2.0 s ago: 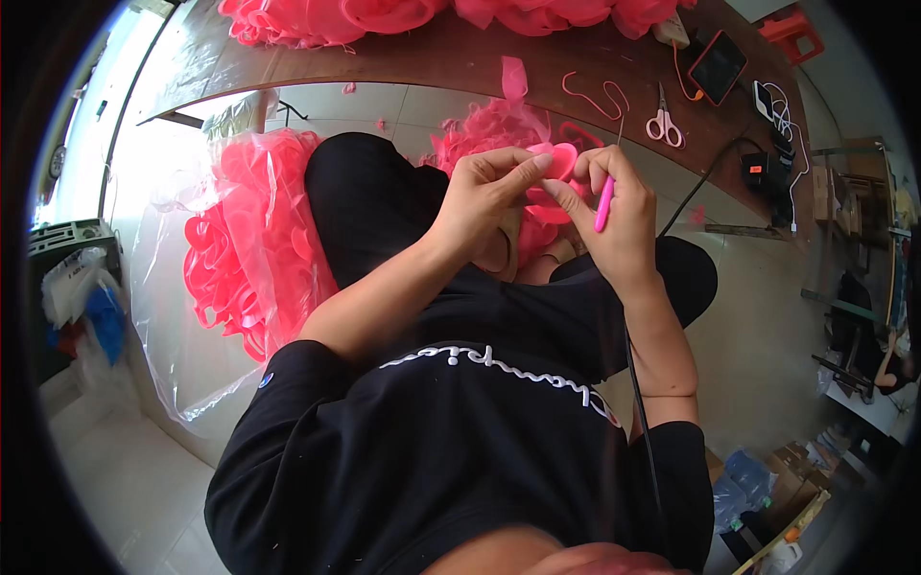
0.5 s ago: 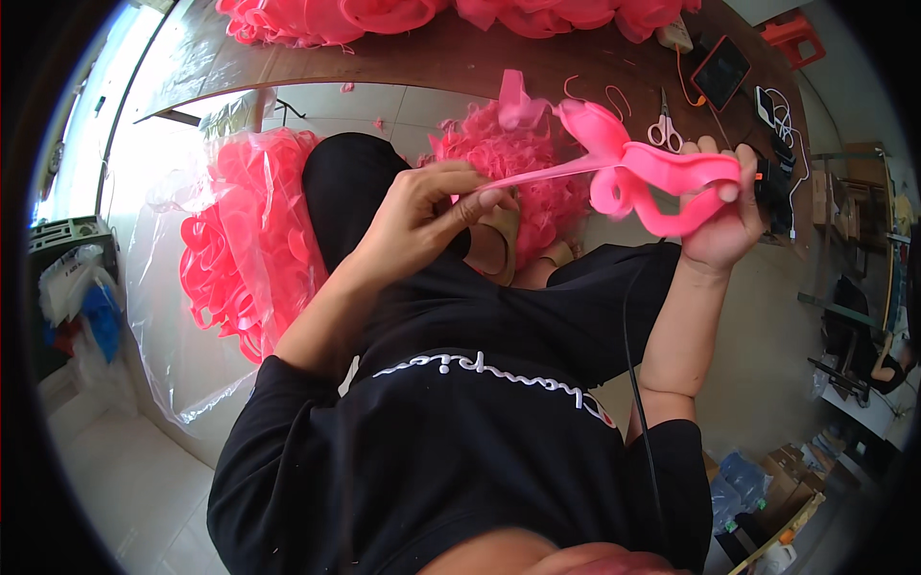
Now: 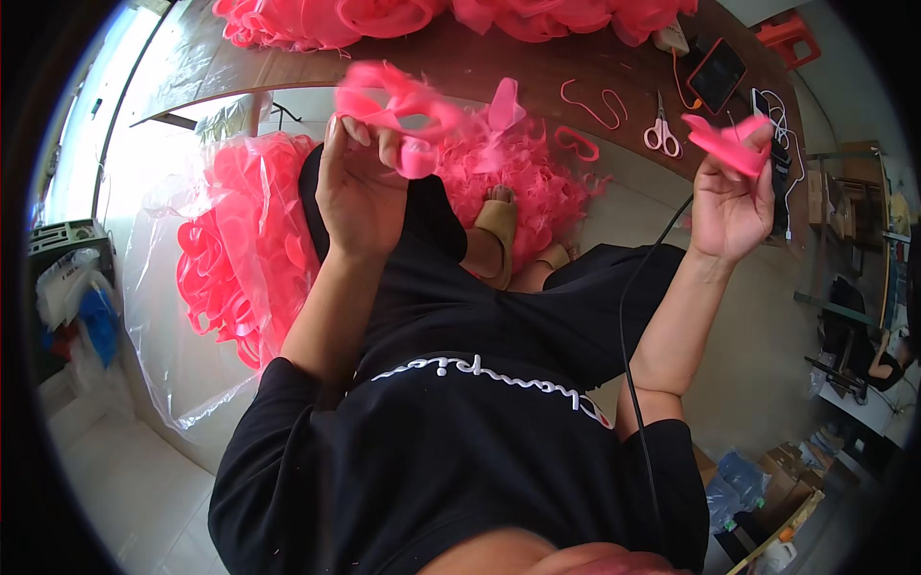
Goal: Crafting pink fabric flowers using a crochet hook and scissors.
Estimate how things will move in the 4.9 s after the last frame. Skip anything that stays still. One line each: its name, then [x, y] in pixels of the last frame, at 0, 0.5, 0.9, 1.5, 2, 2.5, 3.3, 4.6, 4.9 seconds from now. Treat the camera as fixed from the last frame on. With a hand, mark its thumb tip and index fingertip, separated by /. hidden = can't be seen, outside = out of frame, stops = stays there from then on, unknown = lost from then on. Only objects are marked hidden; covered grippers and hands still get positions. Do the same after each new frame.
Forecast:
pink-handled hook tool: [740, 134] [689, 144] [632, 159] [267, 130] [584, 176] [675, 183] [597, 207] [634, 177] [603, 176]
pink goggle-shaped piece: [725, 145] [581, 129] [499, 198] [176, 254] hidden hidden hidden hidden hidden
pink goggle-shaped piece: [394, 109] [449, 147] [460, 167] [472, 190] [483, 162] [569, 196] [537, 232] [494, 159] [492, 180]
left hand: [328, 128]/[354, 144] [535, 211]/[526, 148] [493, 174]/[506, 164] [491, 194]/[499, 191] [455, 173]/[459, 126] [492, 198]/[541, 206] [516, 198]/[535, 216] [443, 142]/[476, 140] [444, 150]/[478, 151]
right hand: [770, 174]/[774, 137] [649, 129]/[639, 112] [573, 150]/[608, 147] [213, 172]/[268, 153] [528, 175]/[565, 170] [628, 144]/[639, 158] [545, 186]/[544, 169] [597, 148]/[577, 120] [557, 151]/[555, 162]

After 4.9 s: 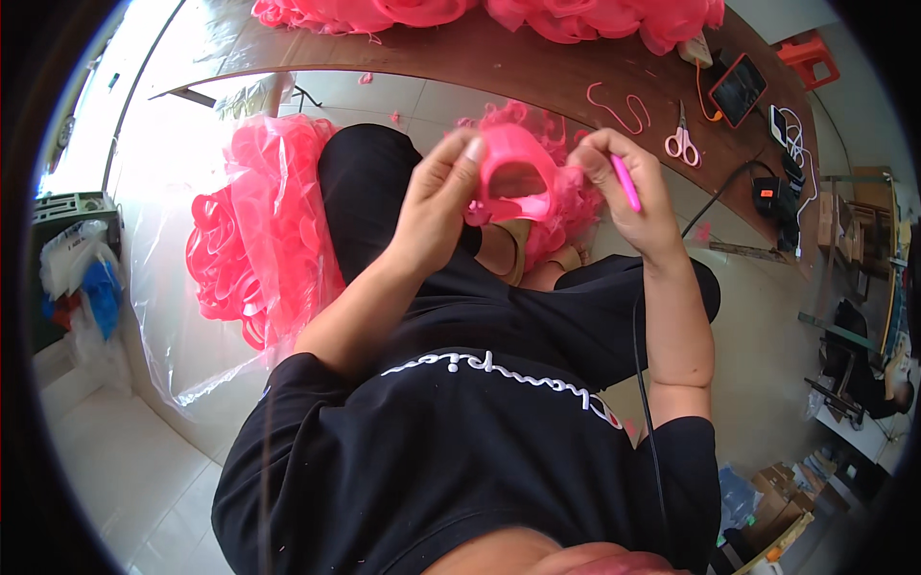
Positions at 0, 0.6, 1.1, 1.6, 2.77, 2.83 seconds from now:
pink-handled hook tool: [623, 178] [627, 190] [589, 229] [631, 216] [665, 182] [669, 182]
pink goggle-shaped piece: [515, 175] [489, 129] [553, 249] [547, 232] [410, 105] [387, 85]
left hand: [470, 142]/[502, 146] [422, 121]/[465, 92] [525, 224]/[538, 235] [550, 220]/[543, 237] [381, 104]/[403, 67] [410, 117]/[400, 71]
right hand: [581, 151]/[577, 162] [589, 171]/[586, 160] [546, 255]/[550, 212] [588, 206]/[591, 202] [645, 157]/[646, 153] [647, 157]/[649, 151]

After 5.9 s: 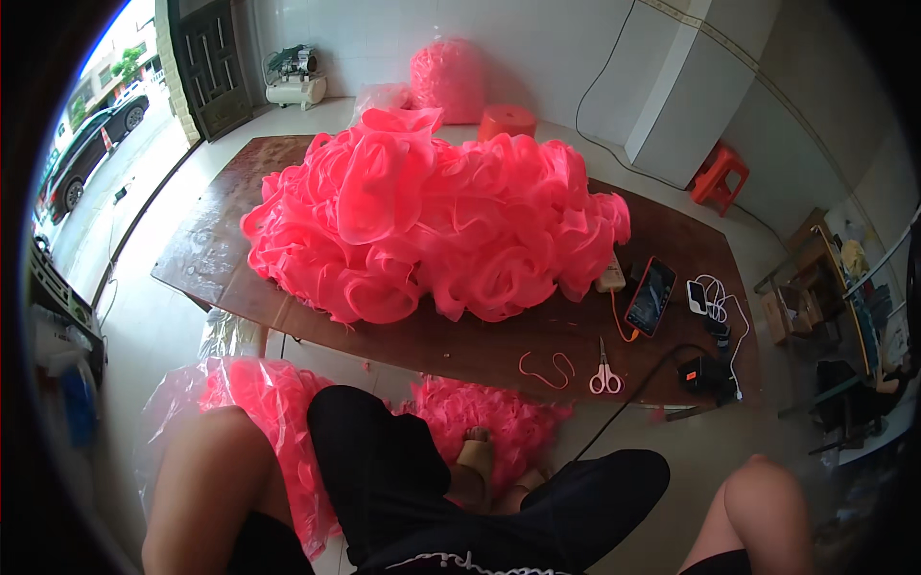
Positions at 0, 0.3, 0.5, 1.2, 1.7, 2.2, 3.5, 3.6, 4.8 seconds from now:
pink-handled hook tool: hidden hidden [779, 458] [453, 306] [546, 250] [591, 341] [605, 316] [604, 319] [617, 355]
pink goggle-shaped piece: hidden hidden hidden [400, 268] [504, 307] [513, 336] [474, 335] [482, 336] [493, 361]
pink goggle-shaped piece: hidden hidden hidden hidden [498, 235] [504, 291] [548, 340] [547, 342] [568, 344]

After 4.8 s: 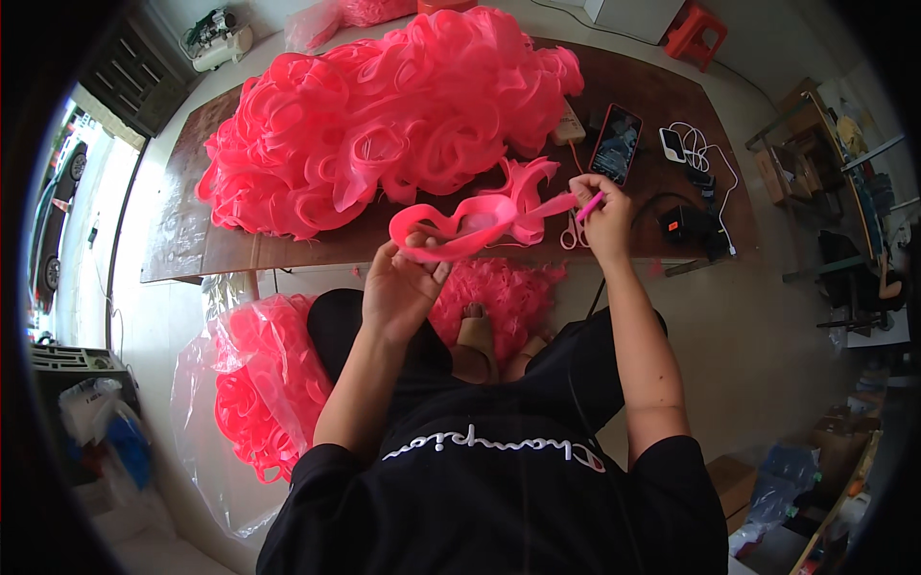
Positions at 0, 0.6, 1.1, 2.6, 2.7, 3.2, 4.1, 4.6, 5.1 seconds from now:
pink-handled hook tool: [590, 207] [537, 261] [572, 250] [638, 263] [604, 269] [603, 269] [597, 298] [593, 291] [593, 309]
pink goggle-shaped piece: [455, 227] [456, 242] [515, 297] [503, 282] [511, 289] [509, 301] [494, 295] [490, 301] [492, 306]
left hand: [394, 235]/[413, 230] [464, 282]/[474, 252] [483, 269]/[502, 273] [465, 265]/[486, 265] [475, 269]/[501, 266] [499, 284]/[516, 282] [501, 289]/[498, 262] [500, 286]/[486, 255] [494, 296]/[487, 276]
right hand: [578, 181]/[577, 183] [504, 234]/[503, 227] [526, 234]/[519, 237] [617, 233]/[600, 252] [586, 238]/[570, 259] [577, 233]/[558, 243] [552, 293]/[542, 284] [547, 291]/[538, 281] [544, 300]/[539, 293]

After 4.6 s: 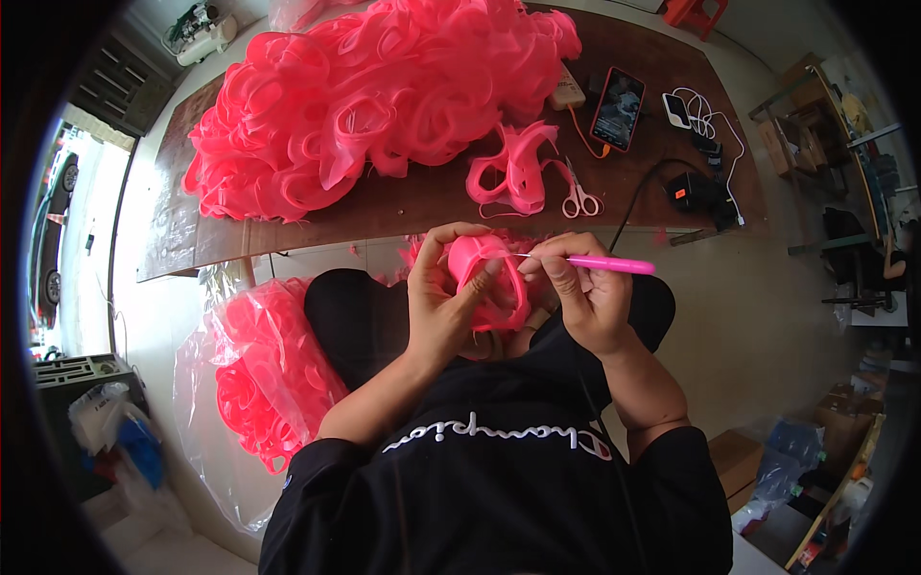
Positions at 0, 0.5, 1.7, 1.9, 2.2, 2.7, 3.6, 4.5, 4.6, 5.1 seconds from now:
pink-handled hook tool: [599, 263] [599, 282] [760, 255] [683, 224] [592, 230] [570, 252] [582, 259] [603, 238] [649, 207] [574, 194]
pink goggle-shaped piece: [486, 276] [488, 281] [415, 213] [433, 220] [496, 234] [534, 287] [502, 270] [499, 258] [494, 268] [495, 265]
left hand: [496, 260]/[480, 226] [490, 270]/[482, 249] [359, 213]/[354, 199] [374, 219]/[373, 200] [451, 237]/[450, 206] [442, 239]/[504, 250] [465, 236]/[495, 238] [476, 245]/[492, 250] [458, 237]/[478, 239] [479, 249]/[485, 237]
right hand: [548, 264]/[538, 253] [545, 274]/[540, 267] [747, 217]/[742, 205] [661, 222]/[646, 222] [554, 230]/[536, 230] [528, 248]/[530, 236] [544, 247]/[544, 234] [581, 193]/[566, 203] [626, 170]/[612, 171] [574, 210]/[587, 195]

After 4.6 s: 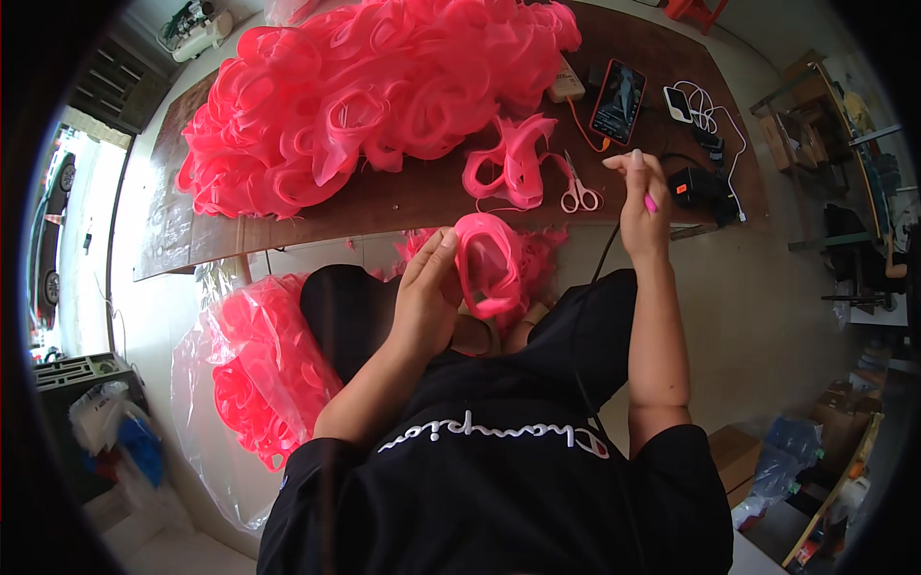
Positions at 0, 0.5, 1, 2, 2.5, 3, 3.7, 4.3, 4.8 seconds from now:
pink-handled hook tool: [649, 203] [572, 187] [590, 296] [588, 298] [601, 296] [612, 296] [618, 221] [569, 289] [700, 318]
small pink scissors: [577, 190] [570, 195] [543, 285] [537, 288] [550, 287] [562, 291] [596, 207] [581, 203] [581, 203]
pink goggle-shaped piece: [489, 266] [490, 263] [483, 258] [488, 264] [494, 266] [496, 270] [504, 271] [498, 255] [452, 203]
left hand: [452, 234]/[472, 236] [473, 247]/[480, 234] [458, 241]/[467, 225] [482, 264]/[480, 247] [487, 266]/[489, 242] [493, 275]/[498, 254] [458, 241]/[496, 236] [436, 231]/[469, 219] [389, 204]/[403, 184]
right hand: [625, 164]/[611, 165] [572, 204]/[586, 189] [549, 301]/[549, 263] [550, 304]/[544, 271] [571, 308]/[559, 276] [583, 315]/[566, 282] [594, 217]/[605, 215] [533, 272]/[547, 245] [667, 296]/[666, 277]

